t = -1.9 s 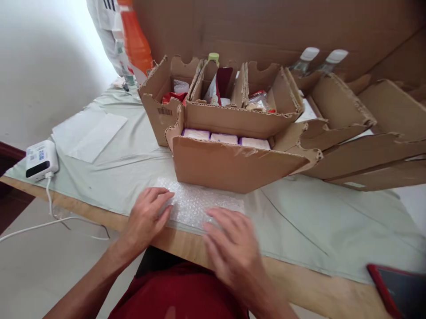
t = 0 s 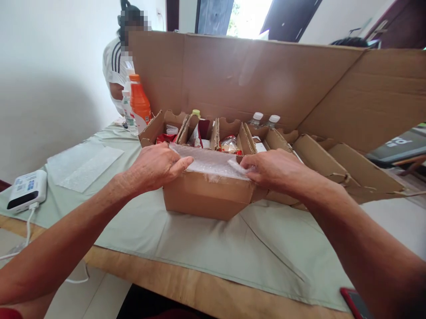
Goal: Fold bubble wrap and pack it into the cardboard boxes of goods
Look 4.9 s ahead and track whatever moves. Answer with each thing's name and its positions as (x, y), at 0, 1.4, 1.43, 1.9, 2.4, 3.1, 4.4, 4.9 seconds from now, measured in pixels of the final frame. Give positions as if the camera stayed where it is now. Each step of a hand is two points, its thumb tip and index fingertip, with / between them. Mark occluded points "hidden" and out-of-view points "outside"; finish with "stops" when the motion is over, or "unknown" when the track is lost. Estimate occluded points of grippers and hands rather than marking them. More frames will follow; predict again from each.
clear bubble wrap sheet: (210, 164) (213, 171) (213, 171) (212, 171) (215, 173) (213, 190) (74, 170) (130, 133)
cardboard box of purple-and-white packs: (208, 186) (208, 186) (208, 186) (208, 186) (208, 186) (215, 201) (83, 182) (131, 143)
left hand: (190, 158)/(170, 173) (190, 167)/(171, 181) (190, 168)/(172, 182) (191, 168)/(186, 179) (185, 169)/(183, 170) (172, 211)/(166, 183) (84, 205)/(29, 199) (143, 167)/(119, 152)

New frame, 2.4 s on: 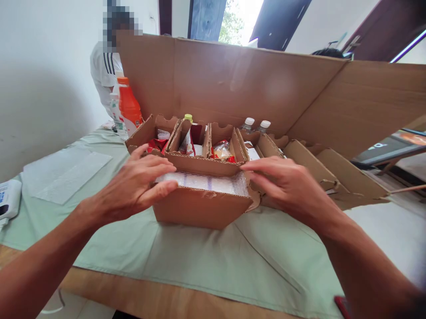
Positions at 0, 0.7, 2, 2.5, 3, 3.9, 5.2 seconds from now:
clear bubble wrap sheet: (206, 183) (204, 200) (48, 182) (117, 139) (121, 134) stops
cardboard box of purple-and-white packs: (204, 197) (206, 212) (60, 195) (118, 150) (123, 145) (119, 148) (119, 148)
left hand: (173, 181)/(172, 181) (160, 226)/(155, 193) (58, 224)/outside (130, 175)/(103, 160) (138, 178)/(127, 162) (143, 190)/(145, 187) (146, 211)/(146, 203)
right hand: (261, 172)/(251, 171) (232, 233)/(240, 206) (106, 183)/(119, 166) (125, 207)/(118, 191) (125, 207)/(116, 197) (125, 316)/(123, 294) (197, 257)/(198, 236)

